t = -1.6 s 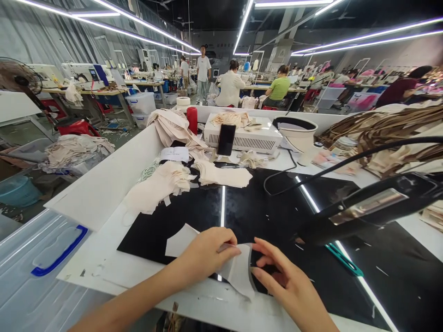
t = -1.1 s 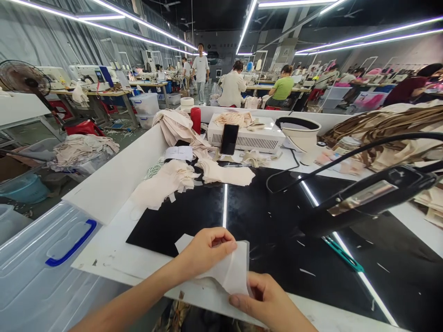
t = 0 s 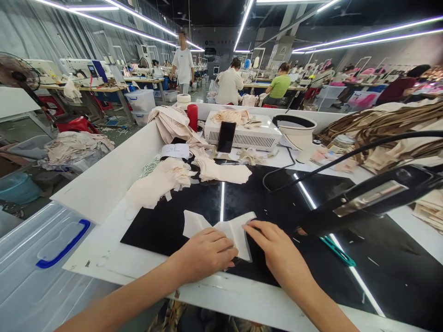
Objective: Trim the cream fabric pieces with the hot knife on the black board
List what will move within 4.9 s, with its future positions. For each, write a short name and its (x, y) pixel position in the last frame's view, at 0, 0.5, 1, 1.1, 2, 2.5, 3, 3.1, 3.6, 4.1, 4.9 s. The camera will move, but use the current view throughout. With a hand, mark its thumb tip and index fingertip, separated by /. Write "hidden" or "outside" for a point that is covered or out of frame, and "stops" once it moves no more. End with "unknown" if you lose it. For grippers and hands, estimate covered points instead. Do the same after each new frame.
black electric hot knife: (366, 200) (366, 200) (366, 200) (366, 200) (345, 245) (329, 235) (332, 240) stops
left hand: (236, 263)/(236, 252) (236, 254)/(241, 251) (243, 257)/(241, 261) (240, 255)/(238, 264) (245, 256)/(246, 262) (245, 257)/(246, 263) (248, 254)/(245, 256) (246, 250)/(244, 255) (239, 256)/(245, 261) (243, 260)/(244, 261) (242, 263)/(244, 261)
right hand: (272, 241)/(244, 227) (271, 290)/(247, 277) (331, 255)/(393, 236) (322, 246)/(399, 214) (304, 250)/(344, 209) (286, 240)/(325, 204) (288, 244)/(327, 208) (288, 245)/(327, 208) (287, 243)/(327, 209) stops

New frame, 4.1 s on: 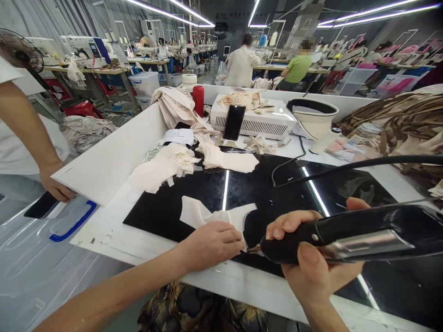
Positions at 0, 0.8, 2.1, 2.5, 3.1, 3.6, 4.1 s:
cream fabric piece: (218, 219) (217, 219) (217, 219) (217, 220) (211, 229) stops
black electric hot knife: (354, 236) (351, 234) (344, 230) (341, 231) (390, 212) (373, 209) (368, 208)
left hand: (243, 248)/(244, 248) (242, 250)/(244, 249) (242, 251)/(246, 250) (241, 252)/(246, 249) (250, 252)/(254, 252) (254, 243)/(257, 239) (255, 242)/(258, 238)
right hand: (293, 234)/(347, 199) (294, 233)/(348, 199) (293, 227)/(347, 194) (286, 230)/(336, 199) (321, 206)/(396, 185) (316, 203)/(379, 183) (317, 204)/(374, 183)

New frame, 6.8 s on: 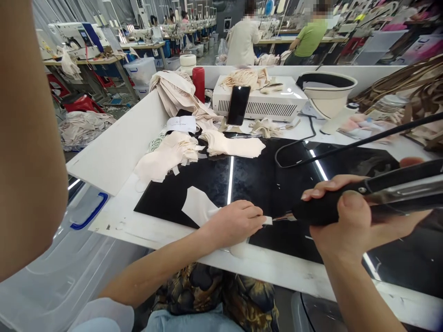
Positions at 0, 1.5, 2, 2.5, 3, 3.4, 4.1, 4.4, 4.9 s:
black electric hot knife: (377, 195) (389, 209) (400, 206) (395, 206) (396, 208) (381, 192) (375, 194) (391, 192) (387, 195)
left hand: (263, 225)/(263, 224) (253, 228)/(253, 231) (257, 229)/(260, 234) (252, 228)/(259, 233) (252, 229)/(259, 233) (254, 230)/(260, 231) (254, 229)/(261, 231) (251, 227)/(259, 230) (251, 226)/(259, 228)
right hand: (330, 191)/(409, 168) (329, 199)/(416, 175) (327, 198)/(412, 176) (327, 199)/(405, 176) (326, 198)/(398, 177) (319, 189)/(384, 166) (312, 190)/(374, 166) (324, 189)/(392, 166) (324, 189)/(392, 167)

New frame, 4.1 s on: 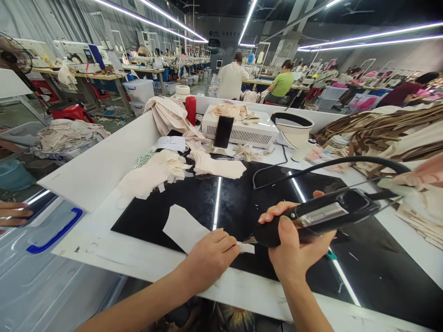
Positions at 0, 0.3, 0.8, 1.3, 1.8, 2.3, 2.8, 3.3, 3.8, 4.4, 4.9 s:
black electric hot knife: (318, 217) (328, 216) (327, 218) (330, 220) (330, 221) (323, 224) (336, 227) (339, 234) (343, 249) (344, 256) (343, 259)
left hand: (234, 249)/(240, 251) (231, 248)/(238, 250) (231, 246)/(238, 248) (236, 256)/(239, 263) (229, 249)/(238, 252) (229, 249)/(239, 252) (229, 250)/(238, 252) (217, 249)/(234, 244) (216, 248)/(231, 249) (227, 257)/(233, 248) (239, 283)/(240, 253)
right hand: (276, 212)/(317, 194) (285, 211)/(328, 195) (285, 211)/(329, 195) (286, 214)/(332, 198) (287, 214)/(333, 198) (280, 219)/(321, 198) (292, 220)/(335, 201) (289, 227)/(335, 206) (288, 236)/(339, 217) (285, 241)/(337, 221) (285, 244)/(340, 223)

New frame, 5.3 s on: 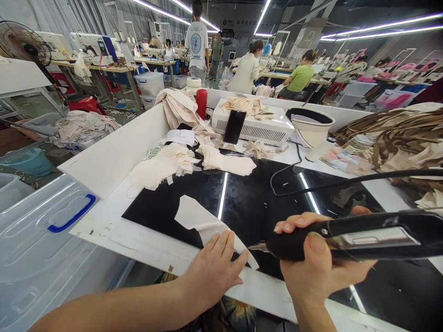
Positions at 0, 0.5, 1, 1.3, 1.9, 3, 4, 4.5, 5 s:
cream fabric piece: (215, 228) (215, 228) (217, 228) (217, 227) (217, 227) (217, 227) (223, 234) (223, 228) (223, 226)
black electric hot knife: (360, 237) (338, 224) (330, 223) (333, 231) (331, 233) (316, 210) (368, 239) (347, 236) (348, 236)
left hand: (242, 281)/(245, 250) (241, 282)/(245, 251) (238, 278)/(242, 250) (234, 280)/(237, 252) (233, 280)/(238, 250) (235, 280)/(238, 249) (216, 239)/(220, 245) (239, 250)/(241, 253) (234, 245)/(240, 247)
right hand: (303, 226)/(362, 210) (289, 215)/(335, 197) (279, 214)/(327, 197) (279, 221)/(331, 205) (279, 222)/(327, 204) (271, 204)/(313, 188) (309, 229)/(357, 206) (292, 226)/(340, 205) (293, 227)/(341, 207)

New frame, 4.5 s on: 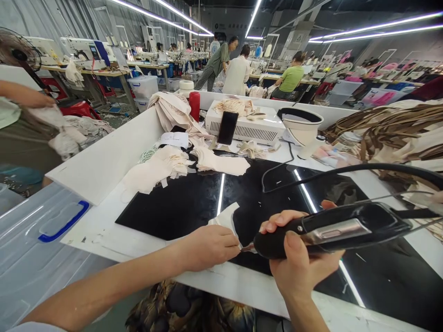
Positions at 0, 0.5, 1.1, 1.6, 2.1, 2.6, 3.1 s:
black electric hot knife: (332, 231) (333, 231) (332, 233) (329, 231) (330, 235) (321, 223) (310, 220)
left hand: (235, 250)/(237, 253) (230, 246)/(236, 247) (225, 251)/(236, 251) (223, 251)/(235, 251) stops
right hand: (282, 224)/(326, 201) (282, 225)/(326, 203) (281, 228)/(325, 204) (280, 224)/(323, 203) (278, 228)/(318, 205) (277, 218)/(319, 197) (270, 213)/(307, 194)

